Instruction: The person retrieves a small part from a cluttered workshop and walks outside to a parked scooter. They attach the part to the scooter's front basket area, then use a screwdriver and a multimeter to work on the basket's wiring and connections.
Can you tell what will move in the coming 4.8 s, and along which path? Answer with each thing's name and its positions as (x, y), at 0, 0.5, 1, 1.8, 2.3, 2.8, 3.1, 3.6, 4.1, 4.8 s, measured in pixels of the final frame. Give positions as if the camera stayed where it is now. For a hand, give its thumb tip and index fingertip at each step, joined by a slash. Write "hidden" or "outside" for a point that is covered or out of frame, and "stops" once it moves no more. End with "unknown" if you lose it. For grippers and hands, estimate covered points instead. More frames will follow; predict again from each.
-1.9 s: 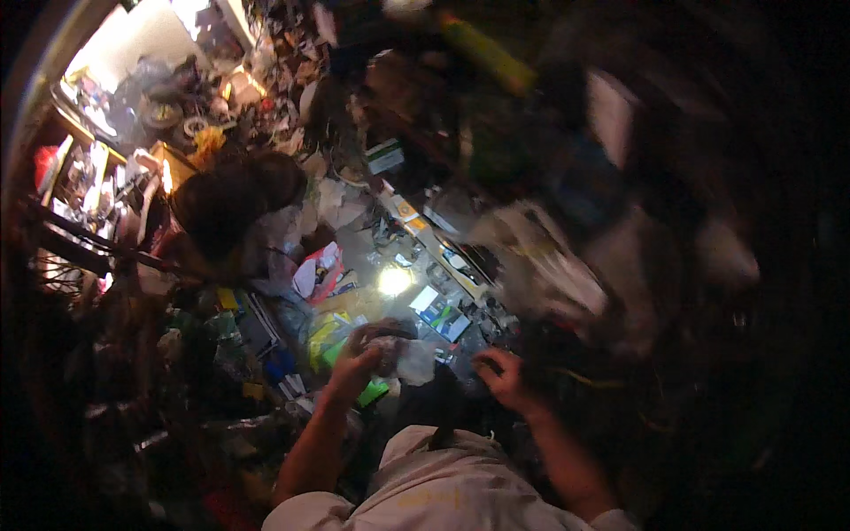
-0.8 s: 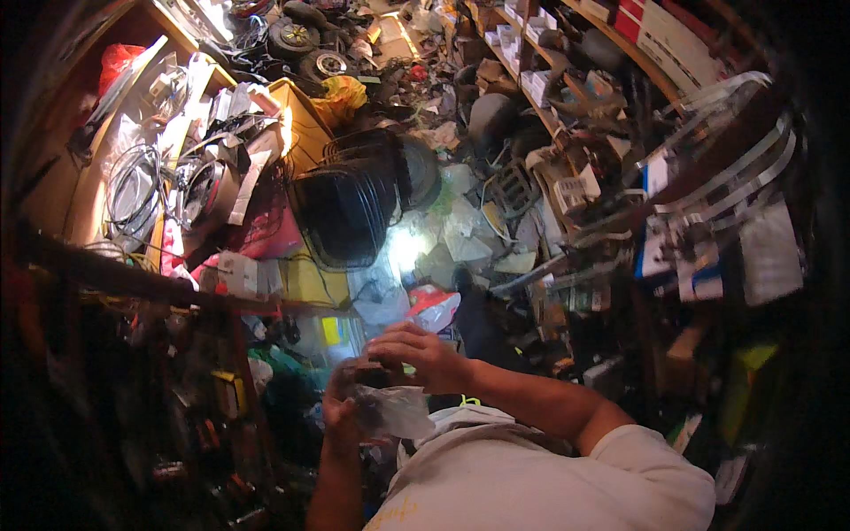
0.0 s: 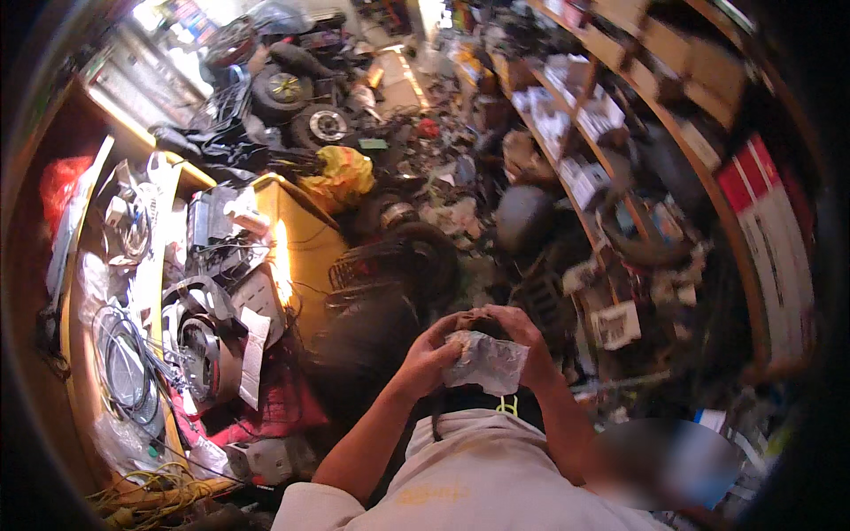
round black horn with bracket: (458, 362) (311, 290) (345, 284) (357, 32) (362, 15) outside outside outside outside outside
small clear plastic bag: (487, 362) (319, 271) (337, 273) (361, 27) (366, 13) outside outside outside outside hidden
small black flashlight: (483, 325) (276, 183) (250, 204) hidden hidden hidden hidden hidden hidden hidden
left hand: (458, 345)/(469, 318) (299, 290)/(307, 282) (327, 280)/(331, 291) (359, 29)/(357, 35) (362, 13)/(363, 17) outside outside outside outside outside
right hand: (484, 352)/(489, 314) (279, 192)/(277, 174) (262, 206)/(254, 201) (361, 20)/(361, 24) (385, 21)/(389, 26) outside outside outside outside outside

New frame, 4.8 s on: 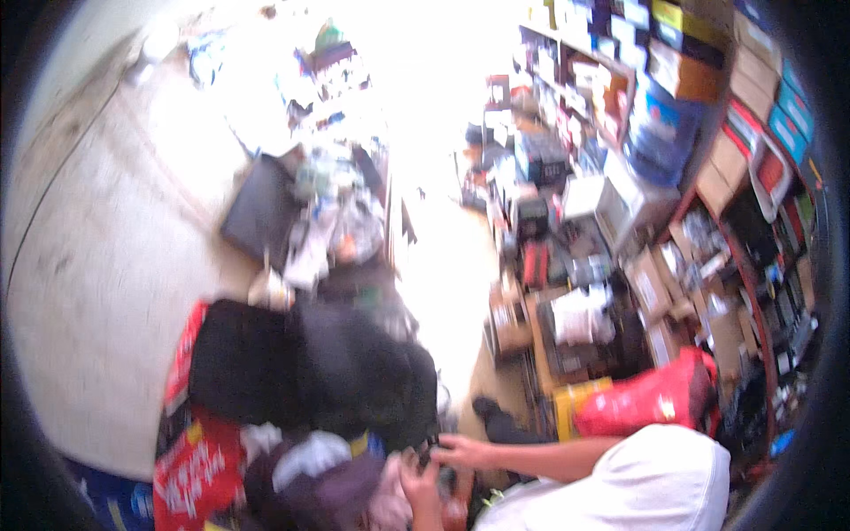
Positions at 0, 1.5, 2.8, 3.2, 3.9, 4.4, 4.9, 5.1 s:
round black horn with bracket: (425, 454) (429, 104) (445, 52) (482, 19) (506, 53) (512, 42) (516, 27) (514, 24)
left hand: (436, 460)/(413, 448) (424, 104)/(423, 106) (428, 56)/(424, 59) (420, 71)/(417, 73) (472, 50)/(471, 52) (493, 31)/(493, 32) stops
right hand: (432, 454)/(428, 451) (427, 106)/(431, 107) (444, 49)/(446, 55) (479, 20)/(482, 20) (508, 52)/(507, 54) (512, 41)/(512, 43) (516, 26)/(517, 28) (514, 23)/(514, 25)

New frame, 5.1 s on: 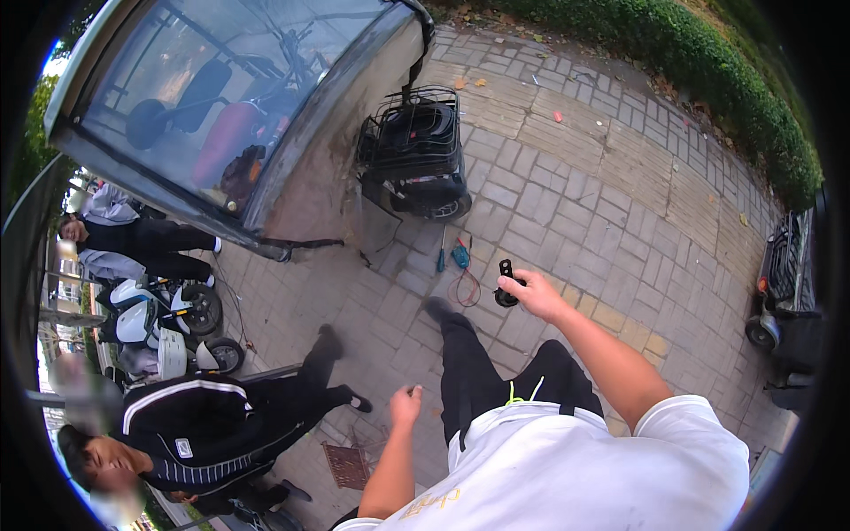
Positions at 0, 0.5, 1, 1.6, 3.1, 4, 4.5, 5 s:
round black horn with bracket: (507, 292) (434, 226) (419, 204) (414, 203) (413, 201) hidden hidden hidden
small clear plastic bag: hidden hidden (428, 215) (420, 213) (419, 212) hidden hidden (486, 140)
left hand: (420, 387)/(414, 388) (404, 192)/(392, 189) (396, 194)/(403, 193) (394, 197)/(403, 193) (395, 196)/(403, 193) (388, 197)/(391, 197) (453, 265)/(454, 272) (489, 136)/(490, 133)
right hand: (500, 279)/(504, 291) (431, 218)/(436, 225) (421, 192)/(417, 202) (417, 193)/(412, 201) (416, 189)/(411, 198) (418, 201)/(423, 207) (448, 249)/(453, 261) (530, 98)/(512, 118)

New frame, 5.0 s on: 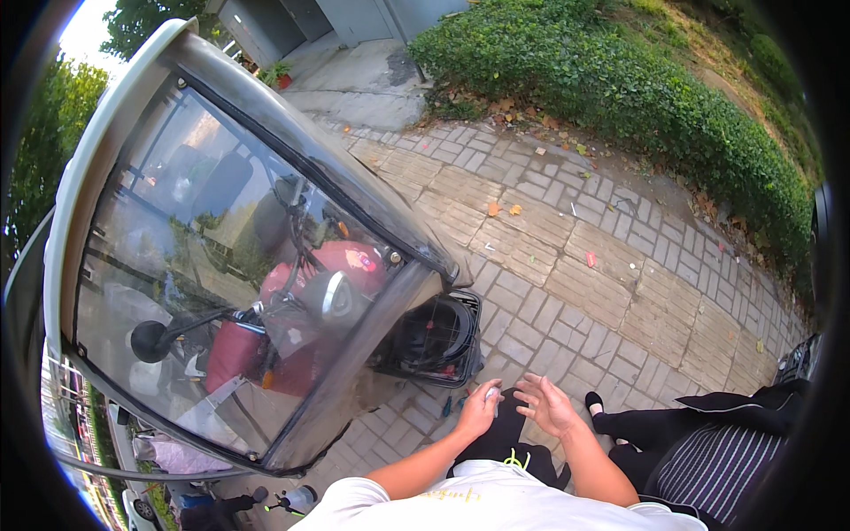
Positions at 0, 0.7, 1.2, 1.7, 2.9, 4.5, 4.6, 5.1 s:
clear plastic door curtain: hidden (348, 226) (348, 226) (312, 187) (329, 178) (329, 178) (329, 178) hidden
left hand: (496, 393)/(500, 383) (478, 362)/(479, 369) (553, 319)/(554, 319) (518, 267)/(520, 268) (525, 209)/(530, 213) (610, 198)/(608, 202) (627, 220)/(623, 217) (665, 293)/(665, 287)
right hand: (546, 377)/(524, 377) (477, 173)/(478, 185) (313, 120)/(317, 127) (291, 192)/(283, 200) (307, 217)/(289, 234) (449, 172)/(441, 175) (475, 237)/(469, 242) (465, 346)/(473, 348)

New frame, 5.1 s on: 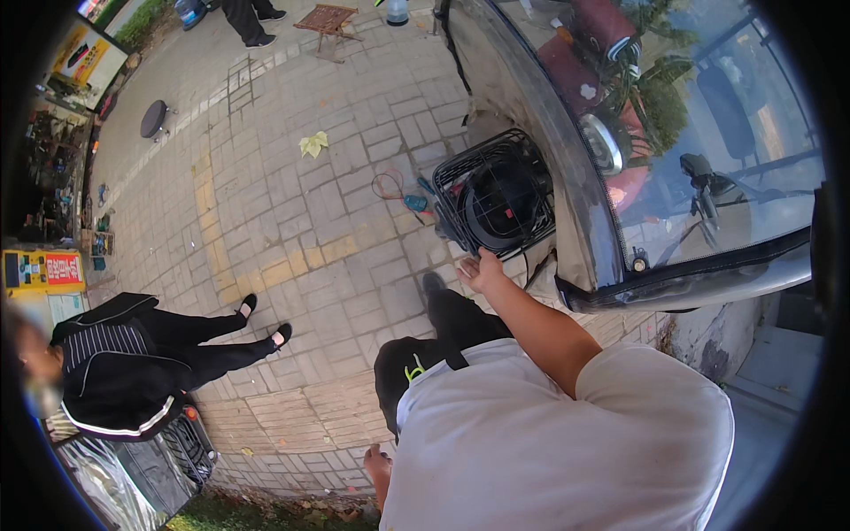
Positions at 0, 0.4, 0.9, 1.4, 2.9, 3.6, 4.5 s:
black helmet: (502, 199) (502, 199) (504, 203) (472, 243) (322, 284) stops
teal-handled screwdriver: (425, 185) (425, 185) (425, 185) (425, 185) (427, 191) (358, 225) (502, 204)
black wire basket lid: (495, 190) (513, 200) (529, 221) (538, 224) hidden hidden hidden
left hand: (375, 442)/(379, 444) (277, 367)/(279, 369) (225, 270)/(227, 277) (250, 173)/(249, 181) (421, 184)/(426, 176) (411, 173)/(401, 174) (513, 126)/(511, 125)
right hand: (481, 248)/(472, 253) (508, 242)/(514, 230) (461, 209)/(485, 215) (464, 243)/(482, 264) (316, 252)/(313, 264) (361, 229)/(357, 225) (491, 207)/(498, 215)

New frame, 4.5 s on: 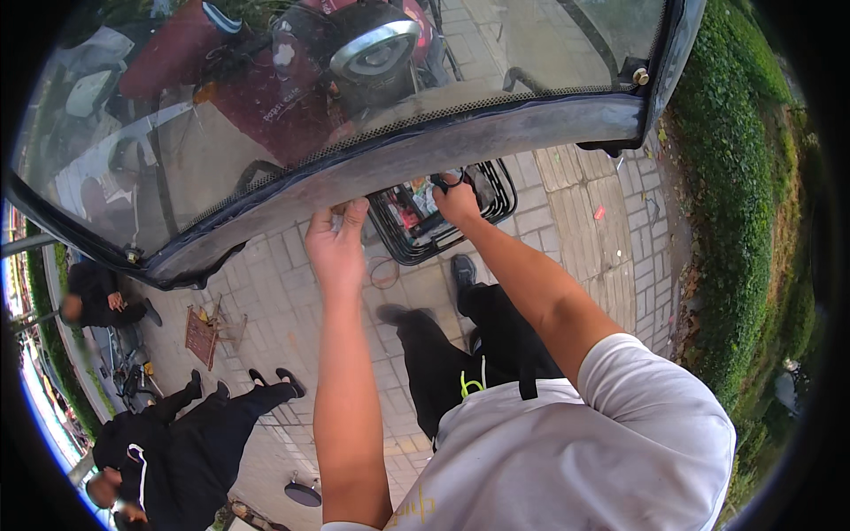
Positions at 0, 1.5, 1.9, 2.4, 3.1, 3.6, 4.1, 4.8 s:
left hand: (360, 196)/(353, 192) (343, 191)/(333, 186) (342, 194)/(333, 185) (337, 192)/(333, 186) (340, 189)/(332, 185) (344, 187)/(340, 193) (347, 182)/(337, 184) (382, 221)/(351, 215)
right hand: (437, 191)/(444, 179) (434, 182)/(438, 175) (434, 164)/(433, 164) (434, 175)/(437, 167) (438, 174)/(436, 172) (439, 172)/(433, 180) (433, 173)/(429, 183) (435, 167)/(436, 176)

